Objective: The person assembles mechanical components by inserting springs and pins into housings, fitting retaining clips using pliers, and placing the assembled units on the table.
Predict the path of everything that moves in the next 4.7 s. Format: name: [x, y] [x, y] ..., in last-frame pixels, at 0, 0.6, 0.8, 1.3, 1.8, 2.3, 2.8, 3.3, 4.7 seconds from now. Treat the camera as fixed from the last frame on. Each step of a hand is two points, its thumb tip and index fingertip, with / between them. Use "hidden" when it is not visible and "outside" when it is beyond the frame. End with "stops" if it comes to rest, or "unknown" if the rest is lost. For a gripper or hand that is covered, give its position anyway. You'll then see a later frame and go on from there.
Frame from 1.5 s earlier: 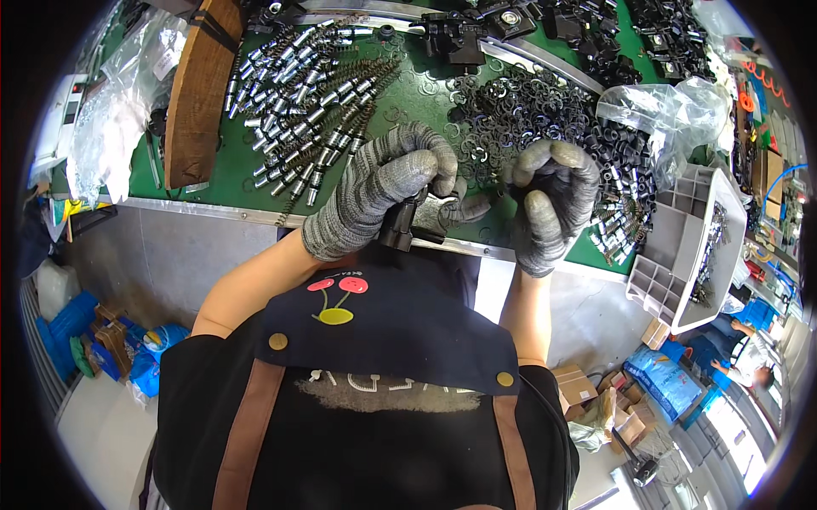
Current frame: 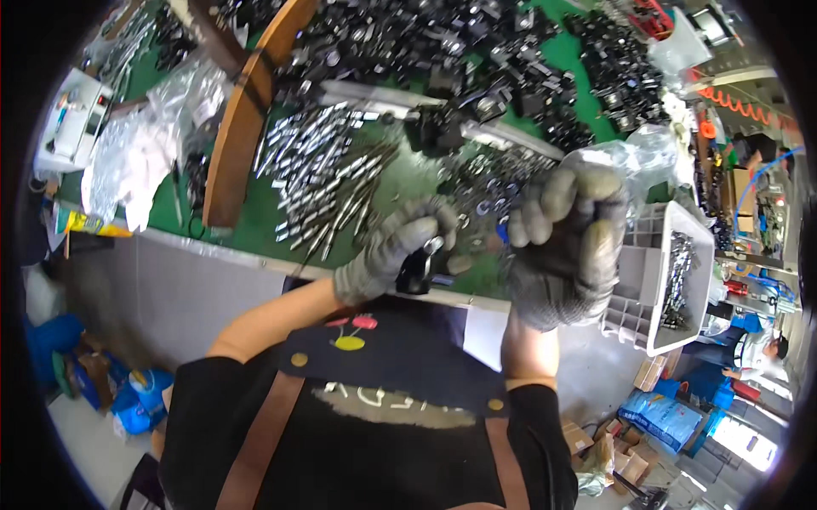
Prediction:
blue-handled pliers: [504, 232] hidden hidden hidden hidden [500, 282] [482, 227] [482, 201] [470, 255]
left hand: [432, 222]/[450, 229] [374, 227]/[394, 203] [381, 226]/[408, 209] [397, 241]/[402, 202] [404, 223]/[418, 196] [418, 236]/[445, 224] [407, 231]/[441, 226] [409, 218]/[439, 219] [428, 261]/[446, 230]
right hand: [616, 232]/[590, 173] [461, 212]/[459, 184] [453, 197]/[447, 183] [434, 193]/[441, 185] [407, 237]/[425, 193] [547, 278]/[572, 216] [474, 209]/[481, 185] [462, 189]/[470, 170] [491, 269]/[568, 193]

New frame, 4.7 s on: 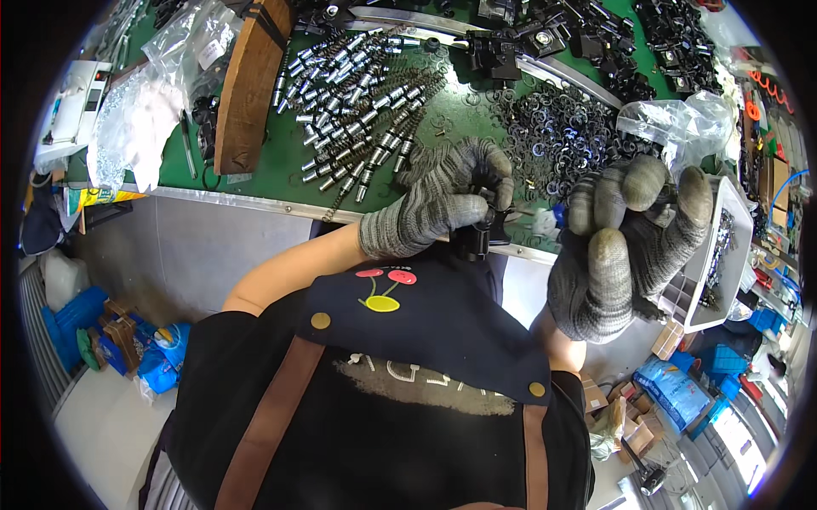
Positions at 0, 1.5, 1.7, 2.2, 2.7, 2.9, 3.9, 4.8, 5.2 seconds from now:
black metal latch housing: [477, 227] [486, 229] [504, 221] hidden hidden hidden hidden hidden hidden
black metal latch housing: [494, 55] [494, 55] [494, 55] [494, 55] [507, 62] [548, 129] [506, 207] [466, 207] [467, 208]
blue-handled pliers: [559, 215] hidden hidden hidden [575, 195] hidden hidden [570, 164] [562, 159]
left hand: [488, 210]/[508, 174] [488, 178]/[506, 178] [518, 165]/[520, 157] outside [530, 93]/[529, 59] [574, 151]/[555, 120] [499, 193]/[522, 151] [475, 163]/[493, 163] [474, 163]/[495, 164]
right hand: [588, 239]/[675, 160] [510, 185]/[507, 159] [553, 167]/[559, 146] [553, 174]/[560, 148] [543, 154]/[569, 125] [545, 160]/[565, 114] [555, 166]/[562, 152] [597, 182]/[621, 123] [590, 175]/[604, 118]

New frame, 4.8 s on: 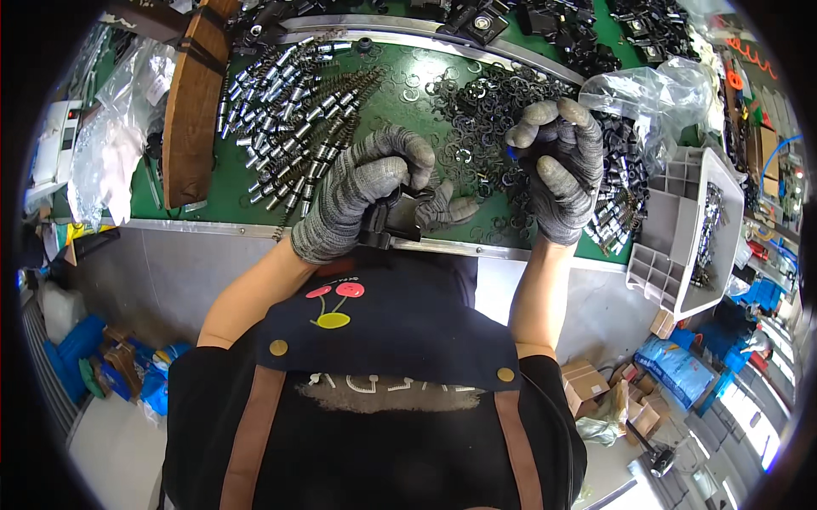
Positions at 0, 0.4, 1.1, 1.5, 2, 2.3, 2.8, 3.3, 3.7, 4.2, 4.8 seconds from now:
black metal latch housing: [394, 215] [397, 214] [399, 223] [390, 224] [394, 222] [405, 232] [401, 215] [406, 225] [399, 219] [387, 208] [377, 220]
blue-handled pliers: [513, 153] [506, 147] [433, 184] [405, 200] [394, 188] hidden hidden hidden hidden hidden hidden
left hand: [397, 167]/[424, 162] [397, 167]/[428, 164] [419, 175]/[442, 150] [427, 187]/[441, 150] [432, 195]/[445, 157] [421, 196]/[423, 146] [412, 192]/[427, 147] [423, 198]/[424, 155] [422, 204]/[433, 175] [404, 182]/[434, 144] [412, 185]/[431, 148]
right hand: [547, 169]/[571, 98] [540, 162]/[552, 95] [609, 182]/[582, 32] [493, 155]/[505, 92] [587, 176]/[514, 83] [384, 147]/[407, 107] [376, 161]/[415, 100] [354, 184]/[405, 103] [343, 174]/[363, 99] [596, 137]/[602, 121] [405, 201]/[413, 170]

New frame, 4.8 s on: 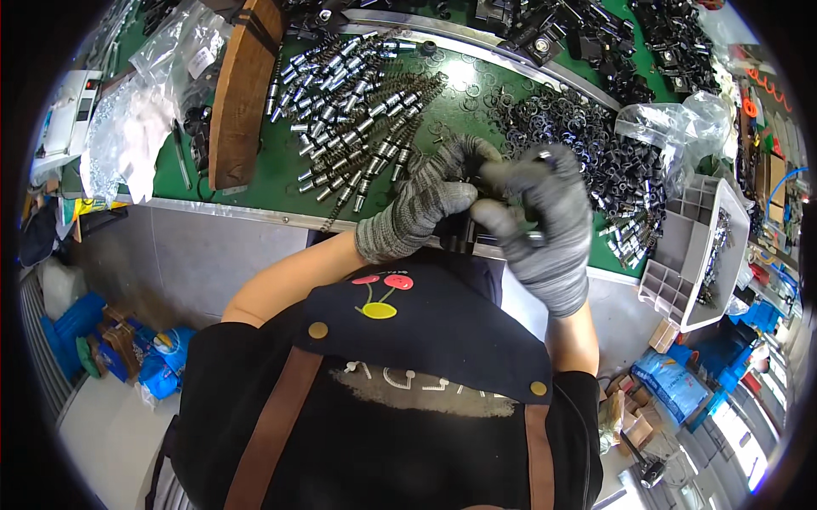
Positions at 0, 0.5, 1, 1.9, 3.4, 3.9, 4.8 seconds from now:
black metal latch housing: [540, 46] [540, 46] [540, 46] [575, 27] [480, 237] [477, 225] [475, 235]
blue-handled pliers: hidden [516, 200] [566, 185] hidden hidden [592, 186] [569, 176]
left hand: [482, 194]/[497, 161] [483, 203]/[501, 166] [487, 208]/[497, 168] [576, 13]/outside [523, 202]/[525, 200] [509, 192]/[515, 186] [510, 204]/[514, 195]
right hand: [476, 209]/[490, 182] [536, 196]/[627, 149] [490, 209]/[534, 177] [561, 163]/[571, 148] [495, 233]/[514, 193] [621, 210]/[662, 149] [597, 198]/[604, 129]

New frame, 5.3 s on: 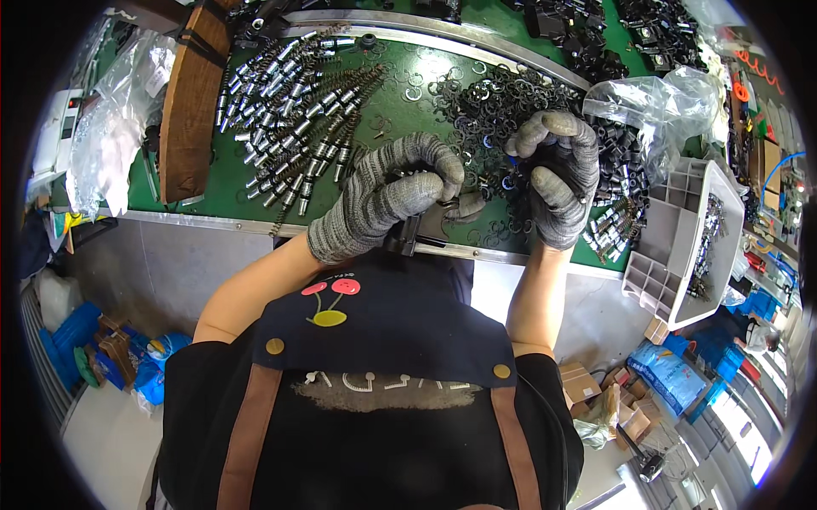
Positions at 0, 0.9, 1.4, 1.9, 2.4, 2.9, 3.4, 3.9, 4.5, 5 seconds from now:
blue-handled pliers: [514, 162] [530, 150] [523, 170] [534, 171] [389, 219] [387, 224] [412, 221] hidden hidden [553, 244]
steel pin with spring: hidden hidden hidden [430, 197] [452, 203] [453, 208] hidden hidden [421, 211] [420, 211]
left hand: [439, 186]/[453, 180] [435, 177]/[459, 169] [438, 177]/[461, 162] [437, 177]/[461, 157] [453, 196]/[474, 152] [453, 201]/[480, 152] [452, 209]/[476, 150] [435, 185]/[452, 144] [413, 188]/[457, 153] [415, 183]/[452, 158]
right hand: [537, 182]/[554, 112] [561, 164]/[616, 101] [539, 184]/[595, 138] [601, 177]/[636, 141] [480, 300]/[548, 96] [490, 351]/[548, 132] [545, 285]/[539, 131] [383, 167]/[398, 131] [628, 179]/[639, 191] [565, 173]/[559, 174]

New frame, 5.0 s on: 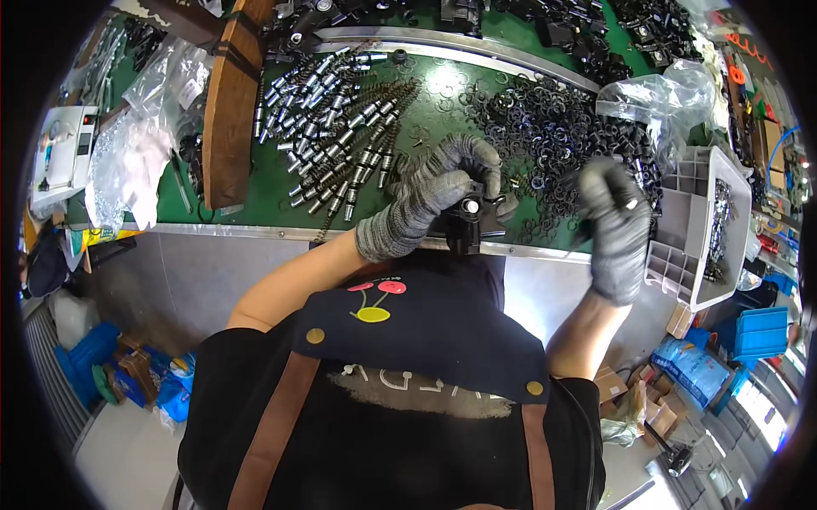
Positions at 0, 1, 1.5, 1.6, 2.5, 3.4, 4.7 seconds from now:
black metal latch housing: [467, 223] [468, 215] [467, 216] [467, 220] [444, 105] hidden hidden
black metal latch housing: [462, 17] [462, 17] [462, 17] [462, 17] [462, 17] outside [481, 223]
blue-handled pliers: [583, 232] [512, 191] [480, 188] [550, 185] hidden hidden hidden
left hand: [468, 181]/[494, 159] [481, 203]/[493, 158] [479, 207]/[490, 165] [476, 208]/[488, 166] [402, 34]/[453, 46] [478, 6]/outside [492, 214]/[508, 182]
right hand: [589, 168]/[582, 170] [539, 222]/[658, 139] [523, 253]/[553, 167] [544, 229]/[595, 146] [487, 201]/[490, 156] [645, 227]/[650, 223] [506, 211]/[493, 177]

